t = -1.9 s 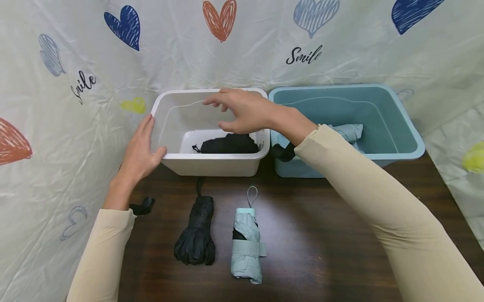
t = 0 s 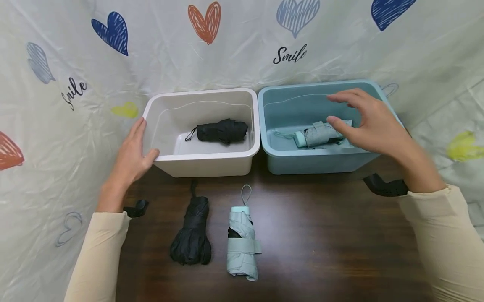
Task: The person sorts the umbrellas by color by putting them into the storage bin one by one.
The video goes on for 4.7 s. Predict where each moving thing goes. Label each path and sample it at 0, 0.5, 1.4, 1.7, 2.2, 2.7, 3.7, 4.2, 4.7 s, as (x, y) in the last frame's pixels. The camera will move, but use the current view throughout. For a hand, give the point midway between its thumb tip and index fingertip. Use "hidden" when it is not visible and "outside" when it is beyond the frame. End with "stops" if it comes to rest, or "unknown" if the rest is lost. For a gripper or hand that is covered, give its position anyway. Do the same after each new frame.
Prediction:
left hand: (155, 134) (155, 134) (156, 134) (156, 134) (149, 138) (160, 194) (200, 218) stops
right hand: (335, 109) (374, 107) (391, 118) (389, 119) (390, 119) stops

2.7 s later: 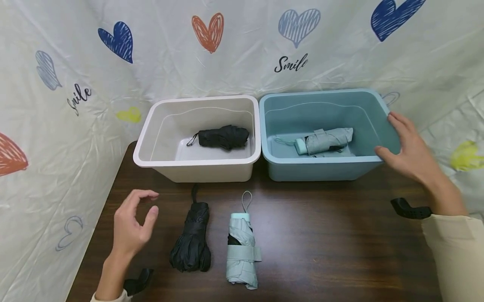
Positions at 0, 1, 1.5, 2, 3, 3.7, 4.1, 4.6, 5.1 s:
black folded umbrella: (193, 237) (195, 236) (196, 236) (196, 237) (188, 240) (179, 233) (170, 213) (166, 193) (164, 175)
left hand: (161, 199) (200, 224) (203, 226) (201, 227) (195, 228) (185, 217) (175, 197) (171, 180) (168, 163)

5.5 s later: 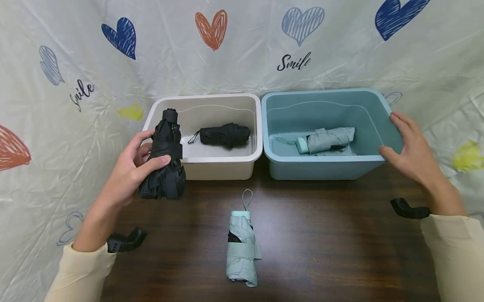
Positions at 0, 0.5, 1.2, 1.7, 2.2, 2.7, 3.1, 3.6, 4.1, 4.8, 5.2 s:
black folded umbrella: (165, 156) (163, 135) (165, 121) (174, 126) (195, 151) stops
left hand: (169, 145) (167, 123) (173, 109) (174, 105) (170, 115) (162, 125) (168, 140) (183, 167) (209, 196) (232, 218) (243, 228)

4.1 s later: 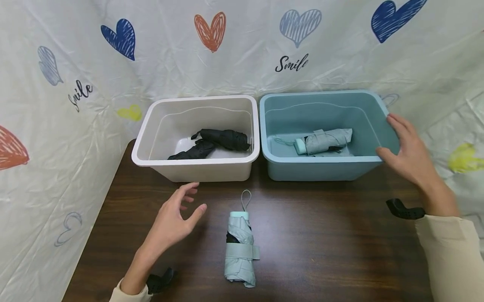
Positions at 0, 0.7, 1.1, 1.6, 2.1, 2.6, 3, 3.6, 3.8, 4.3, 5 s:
light blue folded umbrella: (240, 248) (240, 248) (240, 248) (242, 249) (243, 249) (243, 249) (243, 249) (242, 250) (242, 249) (242, 243) (242, 223)
left hand: (207, 196) (230, 219) (242, 228) (250, 232) (253, 236) (255, 238) (252, 237) (254, 237) (254, 237) (255, 230) (257, 212)

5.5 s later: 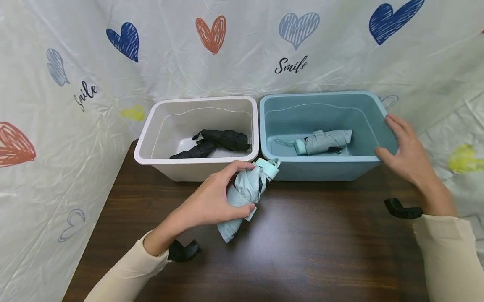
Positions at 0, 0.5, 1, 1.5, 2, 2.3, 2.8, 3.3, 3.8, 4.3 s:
light blue folded umbrella: (244, 196) (254, 170) (260, 154) (276, 139) (290, 126) (302, 122) (305, 126) (292, 143) stops
left hand: (260, 188) (271, 164) (275, 149) (291, 134) (305, 124) (319, 122) (322, 127) (324, 129) (272, 117) (231, 127)

